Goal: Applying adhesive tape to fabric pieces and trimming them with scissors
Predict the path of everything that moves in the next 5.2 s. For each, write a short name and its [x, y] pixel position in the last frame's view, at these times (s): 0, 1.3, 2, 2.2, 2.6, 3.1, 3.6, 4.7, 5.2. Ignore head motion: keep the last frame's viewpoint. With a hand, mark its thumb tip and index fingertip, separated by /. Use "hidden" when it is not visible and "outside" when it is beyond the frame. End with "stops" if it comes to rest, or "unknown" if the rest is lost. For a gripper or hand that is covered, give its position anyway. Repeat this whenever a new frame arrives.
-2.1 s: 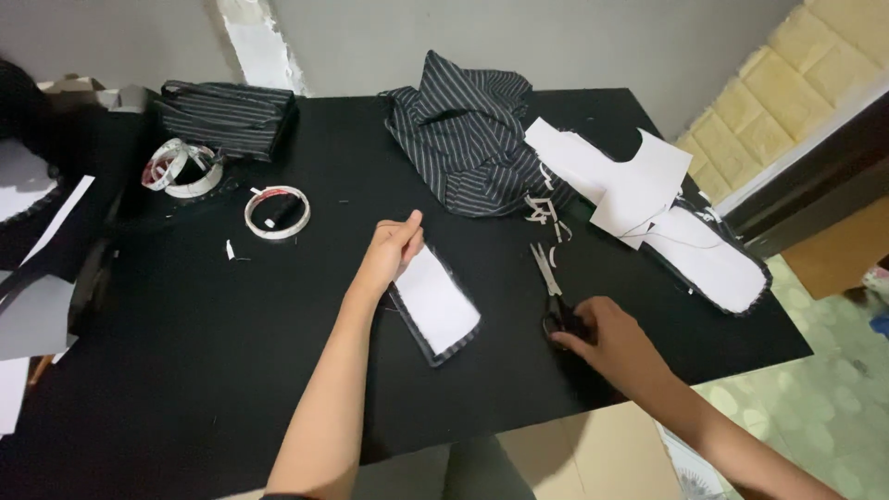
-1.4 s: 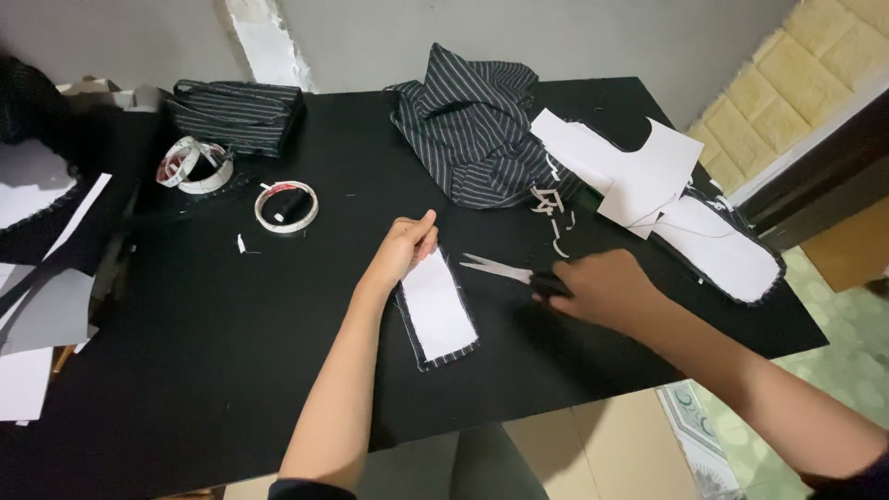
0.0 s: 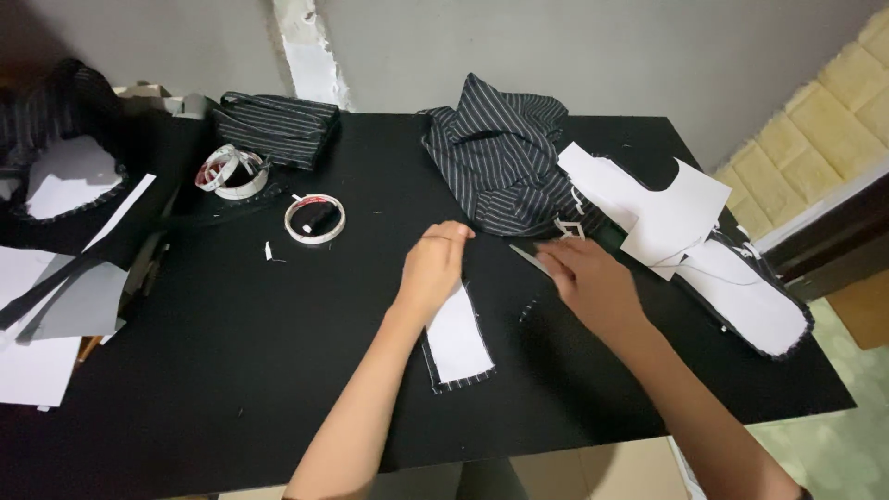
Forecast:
orange and black handled scissors: [547, 272] [564, 279] stops
sewing needle: hidden [492, 241] [492, 248] [494, 251] [496, 254] [499, 258] [495, 262] [504, 265] [503, 254]
left hand: [463, 227]/[470, 240] [490, 249]/[496, 241] [491, 238]/[493, 248] [494, 240]/[494, 251] [499, 245]/[498, 256] [499, 246]/[499, 258] [496, 244]/[494, 262] [506, 262]/[500, 261] [499, 247]/[495, 270]
right hand: [542, 262]/[545, 257] [547, 200]/[540, 207] [548, 232]/[550, 246] [534, 239]/[538, 247] [499, 262]/[507, 261] [527, 250]/[531, 251] [518, 258]/[520, 255] [809, 249]/[802, 264] [805, 285]/[800, 242]

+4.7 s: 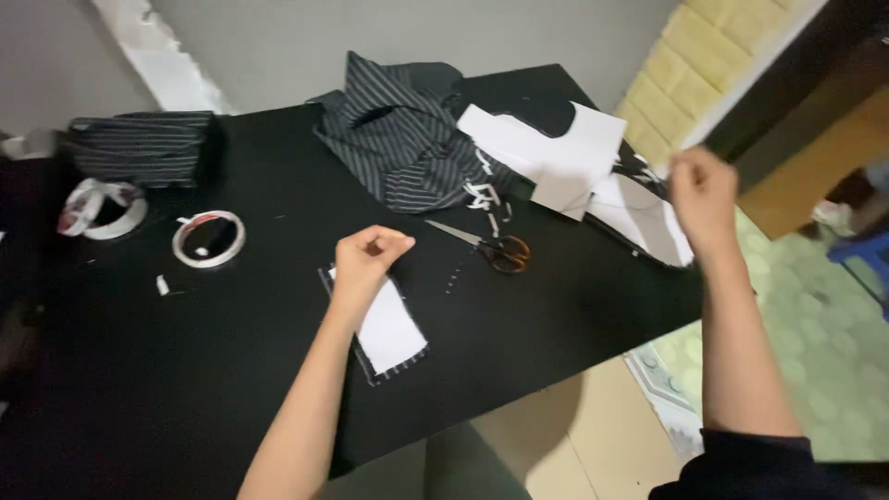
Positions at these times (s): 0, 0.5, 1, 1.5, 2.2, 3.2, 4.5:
spool of black thread: [213, 240] [213, 240] [213, 240] [213, 240] [204, 249] [308, 184] [418, 171]
sewing needle: [411, 243] [404, 233] [416, 238] [386, 224] [338, 211] [290, 203] hidden
left hand: [412, 240]/[407, 240] [399, 227]/[401, 250] [411, 238]/[418, 241] [378, 219]/[386, 222] [338, 213]/[350, 212] [287, 203]/[285, 194] [95, 281]/[90, 283]
right hand: [680, 165]/[677, 180] [683, 199]/[674, 160] [457, 232]/[449, 203] [421, 195]/[398, 192] [214, 251]/[202, 242] [314, 192]/[311, 177] [432, 153]/[425, 160]

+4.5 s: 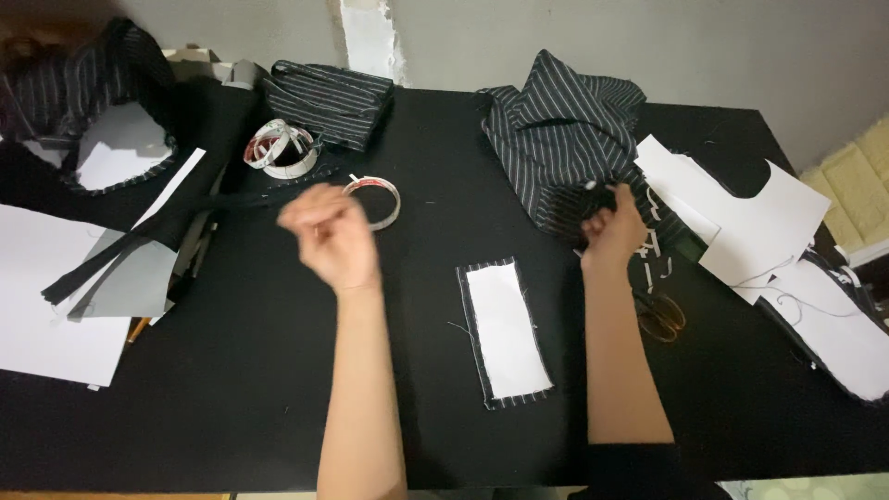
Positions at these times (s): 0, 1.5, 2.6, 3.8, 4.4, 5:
spool of black thread: [600, 196] [381, 194] stops
sewing needle: hidden [483, 230] [492, 246] [510, 252] [534, 272] [525, 260]
left hand: [296, 223]/[289, 223] [478, 237]/[484, 235] [492, 246]/[492, 250] [511, 251]/[513, 242] [536, 275]/[537, 269] [524, 261]/[523, 252]
right hand: [621, 181]/[607, 185] [495, 249]/[492, 246] [493, 252]/[490, 242] [537, 237]/[532, 232] [542, 232]/[532, 226] [563, 229]/[561, 223]

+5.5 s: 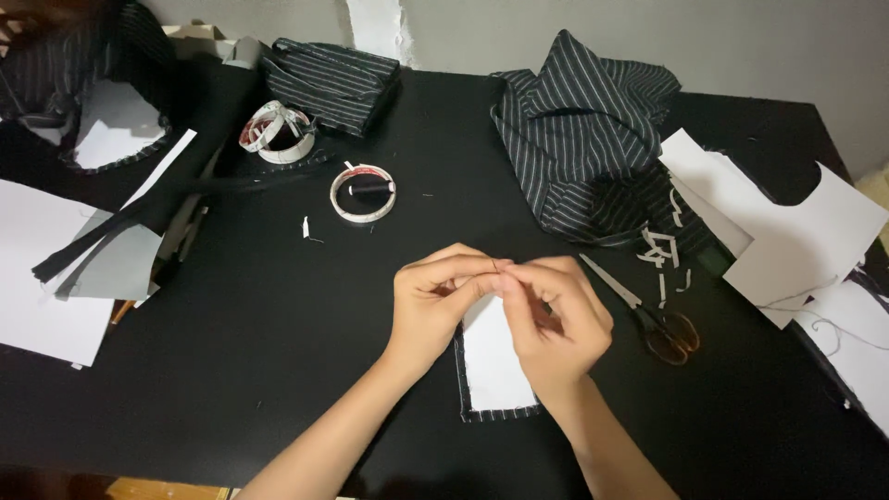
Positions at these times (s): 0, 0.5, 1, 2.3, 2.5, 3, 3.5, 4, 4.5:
sewing needle: [496, 269] [498, 271] [496, 271] [501, 273] [501, 273] [501, 270] [505, 259] [445, 213] [298, 103]
left hand: [508, 279]/[508, 266] [508, 282]/[510, 277] [509, 282]/[511, 278] [509, 285]/[511, 281] [511, 285]/[514, 280] [507, 276]/[512, 271] [493, 262]/[503, 256] [439, 226]/[436, 218] [300, 107]/[292, 112]
right hand: [508, 269]/[509, 267] [504, 269]/[507, 272] [503, 271]/[509, 275] [506, 270]/[507, 271] [505, 270]/[508, 275] [502, 265]/[502, 264] [524, 248]/[517, 248] [594, 218]/[583, 214] [430, 231]/[430, 193]

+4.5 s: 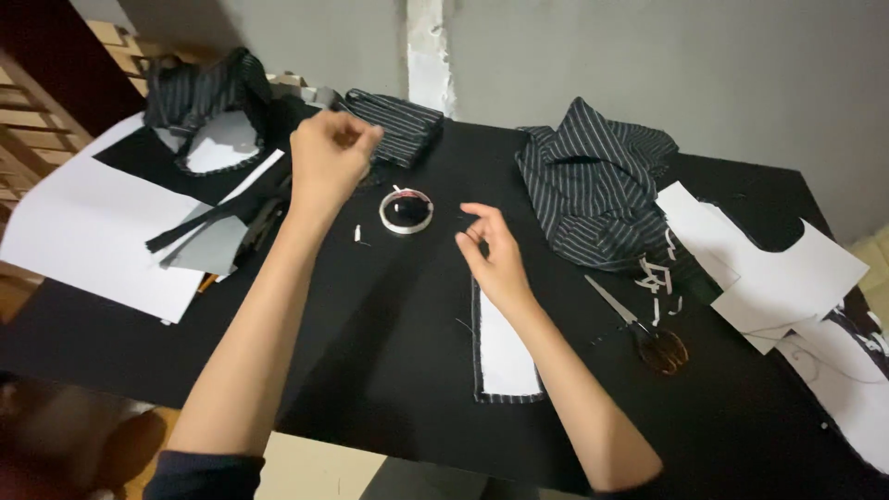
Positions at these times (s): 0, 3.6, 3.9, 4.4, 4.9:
orange and black handled scissors: [636, 325] [393, 242] [402, 246] [634, 307] [632, 306]
sewing needle: [381, 131] hidden hidden hidden [604, 91]
left hand: [381, 133]/[375, 137] outside outside [129, 53]/[91, 148] [582, 53]/[562, 91]
right hand: [462, 236]/[466, 206] [403, 224]/[385, 280] [397, 250]/[403, 293] [633, 330]/[651, 347] [549, 258]/[498, 225]

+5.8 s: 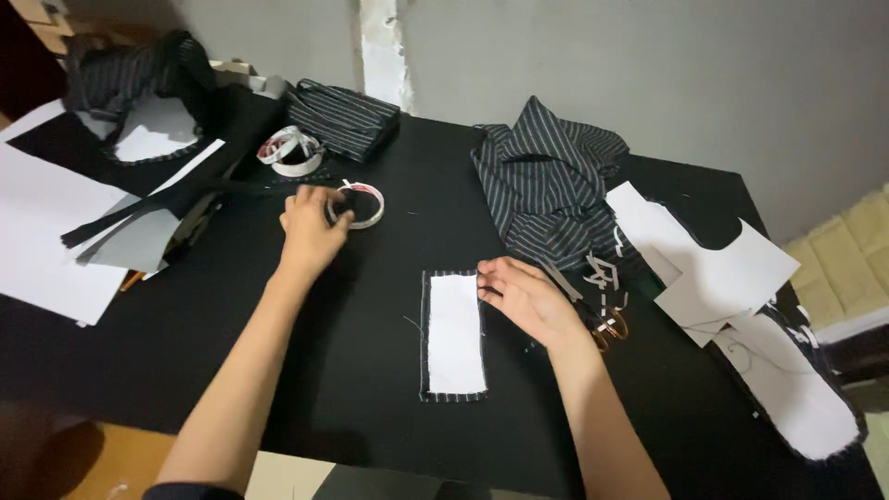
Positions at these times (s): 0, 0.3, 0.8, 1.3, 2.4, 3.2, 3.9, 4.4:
orange and black handled scissors: [581, 301] [581, 301] [581, 301] [581, 301] [581, 301] [582, 314] [460, 282] [468, 272]
sewing needle: [358, 217] [346, 231] stops
left hand: [350, 218]/[340, 202] [474, 259]/[497, 251] [459, 269]/[455, 287] [466, 279]/[464, 295] [463, 276]/[469, 281] [349, 204]/[347, 214] [400, 224]/[406, 240] [428, 241]/[433, 258]
right hand: [501, 264]/[488, 265] [487, 261]/[477, 270] [488, 264]/[475, 268] [502, 252]/[496, 246] [476, 268]/[482, 272] [600, 345]/[606, 329] [497, 271]/[460, 336] [489, 273]/[467, 318]

